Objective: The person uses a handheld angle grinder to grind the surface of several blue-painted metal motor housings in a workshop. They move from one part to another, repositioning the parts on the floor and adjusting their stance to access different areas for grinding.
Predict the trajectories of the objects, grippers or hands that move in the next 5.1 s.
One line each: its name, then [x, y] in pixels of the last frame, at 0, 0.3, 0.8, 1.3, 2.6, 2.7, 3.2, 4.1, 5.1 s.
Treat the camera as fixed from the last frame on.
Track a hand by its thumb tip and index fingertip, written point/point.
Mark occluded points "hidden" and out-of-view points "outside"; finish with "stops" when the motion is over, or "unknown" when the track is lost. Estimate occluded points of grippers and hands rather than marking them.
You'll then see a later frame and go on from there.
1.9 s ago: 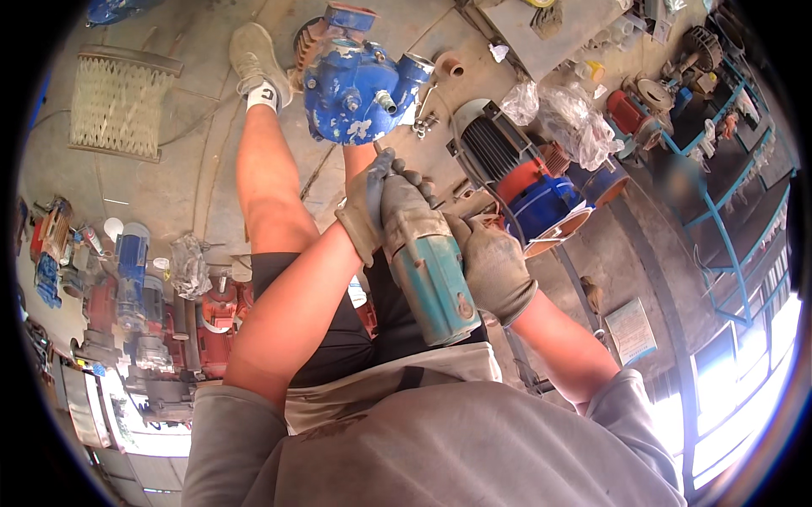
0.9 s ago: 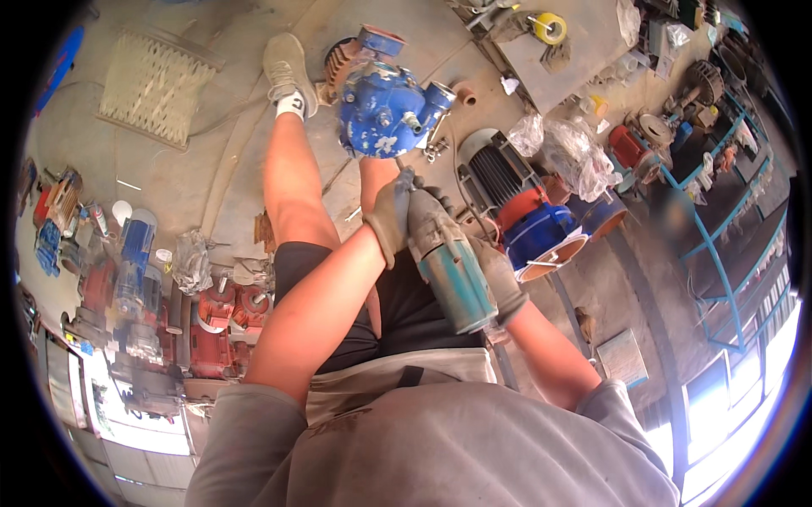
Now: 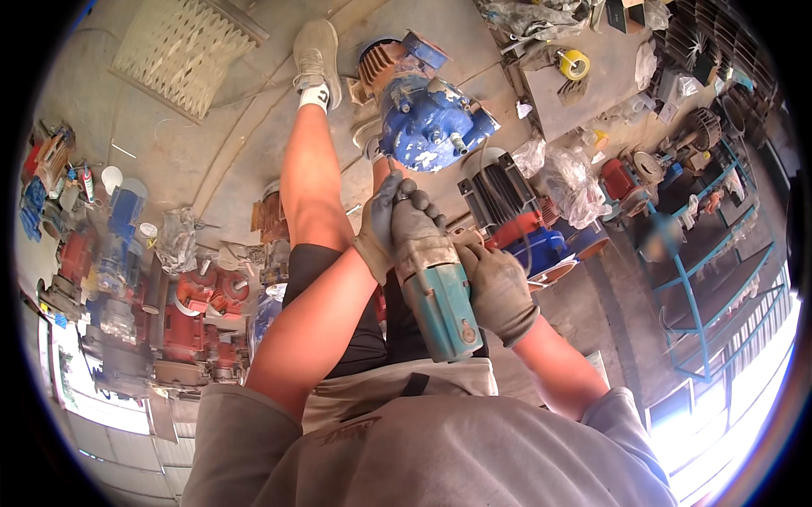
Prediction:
teal and grey corded power tool: [430, 273] [430, 270] [424, 272] [421, 271] [507, 240] [511, 240] [526, 238] [536, 227] [513, 230]
left hand: [396, 170]/[404, 189] [395, 166]/[403, 186] [395, 167]/[406, 184] [394, 165]/[399, 186] [484, 126]/[494, 144] [486, 127]/[495, 146] [480, 123]/[496, 139] [482, 115]/[496, 131] [474, 114]/[487, 132]
right hand: [463, 278]/[455, 245] [466, 277]/[456, 236] [459, 283]/[452, 229] [463, 278]/[452, 234] [527, 242]/[502, 226] [528, 239]/[504, 226] [527, 257]/[532, 217] [536, 240]/[537, 202] [510, 251]/[517, 220]

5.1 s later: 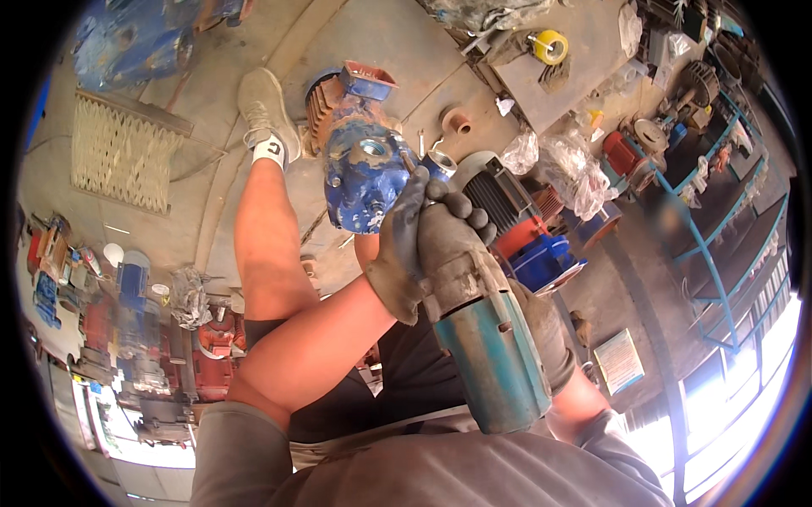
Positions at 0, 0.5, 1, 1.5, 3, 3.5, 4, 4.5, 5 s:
teal and grey corded power tool: [476, 308] [470, 306] [472, 312] [468, 351] [478, 318] [483, 313] [472, 318] [458, 382] [389, 440]
left hand: [419, 172]/[433, 199] [420, 168]/[435, 194] [426, 182]/[442, 209] [447, 206]/[463, 240] [442, 204]/[456, 229] [444, 197]/[461, 212] [443, 201]/[447, 218] [464, 264]/[478, 288] [304, 372]/[341, 393]
right hand: [477, 326]/[487, 285] [469, 318]/[465, 288] [474, 316]/[455, 290] [455, 380]/[463, 328] [484, 329]/[490, 284] [489, 324]/[488, 290] [468, 343]/[458, 318] [436, 404]/[435, 370] [385, 466]/[379, 439]

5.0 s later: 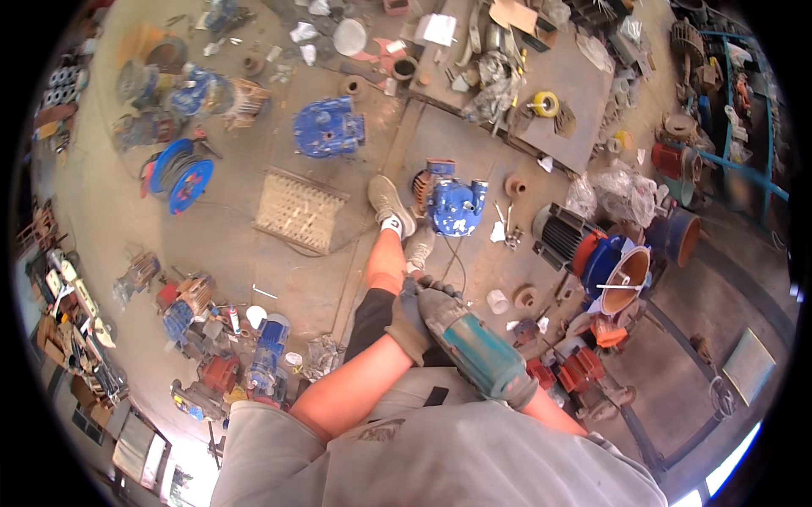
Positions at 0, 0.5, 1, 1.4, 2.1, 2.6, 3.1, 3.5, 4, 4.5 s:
teal and grey corded power tool: [467, 340] [357, 393] [194, 390] [201, 391] [361, 288] [329, 170] [329, 144] [318, 125] [327, 127] [325, 120]
left hand: [410, 275]/[430, 284] [274, 348]/[301, 346] [149, 307]/[159, 321] [130, 272]/[143, 305] [328, 170]/[343, 188] [332, 105]/[341, 113] [328, 97]/[338, 103] [319, 89]/[329, 93] [322, 93]/[334, 98] [322, 96]/[337, 99]
right hand: [465, 371]/[459, 340] [371, 435]/[343, 421] [192, 432]/[167, 406] [201, 387]/[195, 366] [339, 297]/[341, 261] [333, 193]/[342, 181] [325, 158]/[339, 157] [327, 128]/[346, 122] [327, 127]/[348, 125] [336, 114]/[345, 103]

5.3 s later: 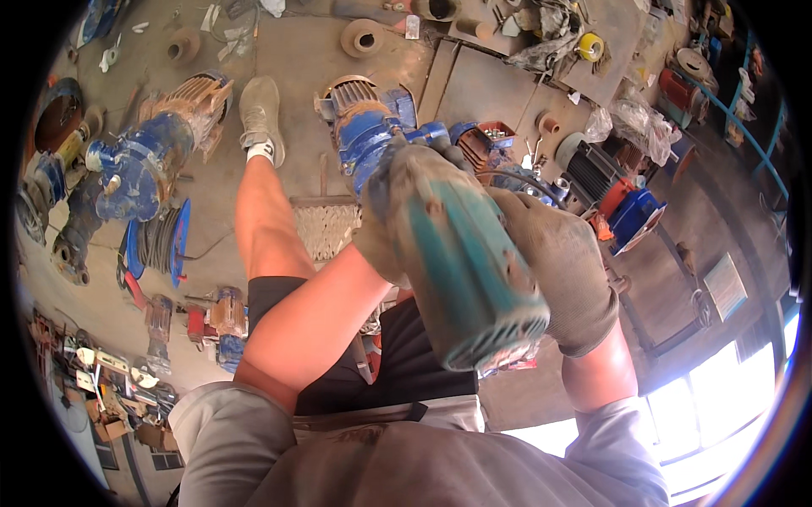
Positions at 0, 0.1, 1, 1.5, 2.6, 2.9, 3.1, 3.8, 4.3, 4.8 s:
teal and grey corded power tool: [457, 247] [472, 239] [463, 317] [457, 312] [460, 304] [461, 303] [468, 303] [476, 325] [439, 302] [418, 306]
left hand: [396, 142]/[439, 146] [399, 138]/[443, 144] [435, 227]/[448, 236] [425, 215]/[440, 229] [427, 215]/[442, 228] [426, 213]/[440, 225] [425, 212]/[438, 227] [409, 222]/[432, 236] [361, 194]/[386, 204] [354, 190]/[367, 207]
right hand: [482, 257]/[491, 204] [475, 266]/[487, 212] [461, 331]/[471, 302] [486, 318]/[481, 279] [473, 308]/[482, 272] [472, 309]/[483, 274] [475, 311]/[482, 279] [472, 333]/[477, 309] [453, 314]/[458, 281] [447, 320]/[451, 263]

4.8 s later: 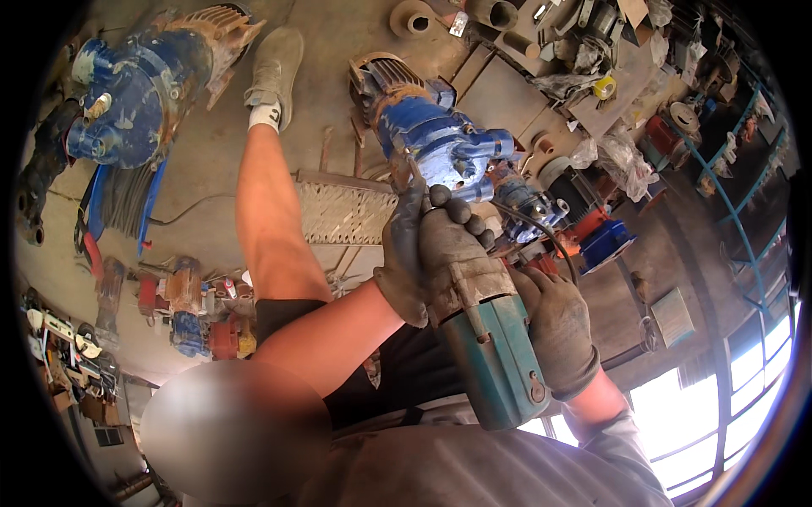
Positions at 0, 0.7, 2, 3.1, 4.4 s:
teal and grey corded power tool: [478, 311] [480, 295] [512, 329] [547, 283] [545, 315]
left hand: [416, 179]/[438, 201] [423, 169]/[445, 190] [496, 201]/[514, 229] [510, 183]/[522, 202] [518, 202]/[538, 227]
right hand: [500, 324]/[508, 270] [480, 320]/[503, 261] [494, 351]/[504, 314] [553, 294]/[541, 264] [533, 325]/[531, 299]

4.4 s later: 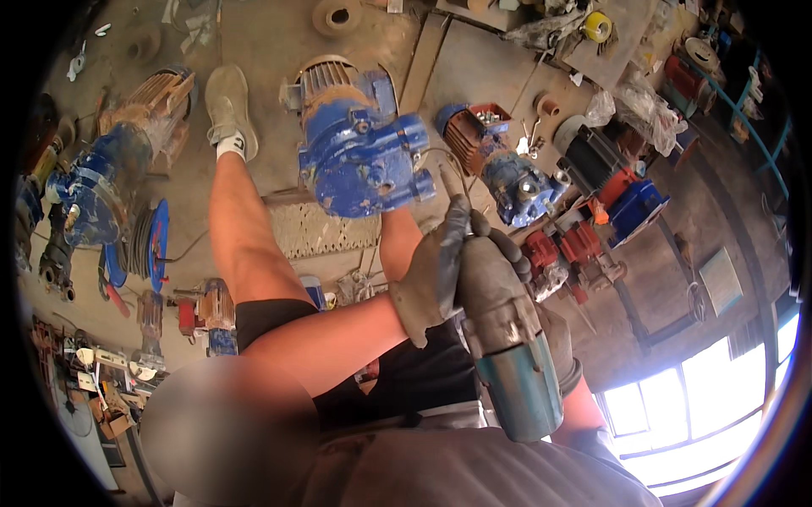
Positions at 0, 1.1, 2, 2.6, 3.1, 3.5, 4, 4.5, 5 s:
teal and grey corded power tool: [506, 332] [400, 339] [401, 339] [415, 326] [389, 325] [367, 346] [428, 421] [375, 481] outside
left hand: [451, 197]/[481, 225] [344, 234]/[363, 252] [353, 229]/[371, 247] [366, 218]/[381, 228] [350, 222]/[364, 239] [361, 252]/[367, 279] [381, 395]/[409, 405] [291, 486]/[330, 485] outside
right hand: [502, 340]/[505, 306] [437, 349]/[427, 301] [401, 358]/[415, 307] [408, 341]/[424, 298] [393, 335]/[395, 309] [378, 388]/[394, 349] [415, 428]/[408, 418] [386, 495]/[366, 488] [382, 387]/[384, 376]

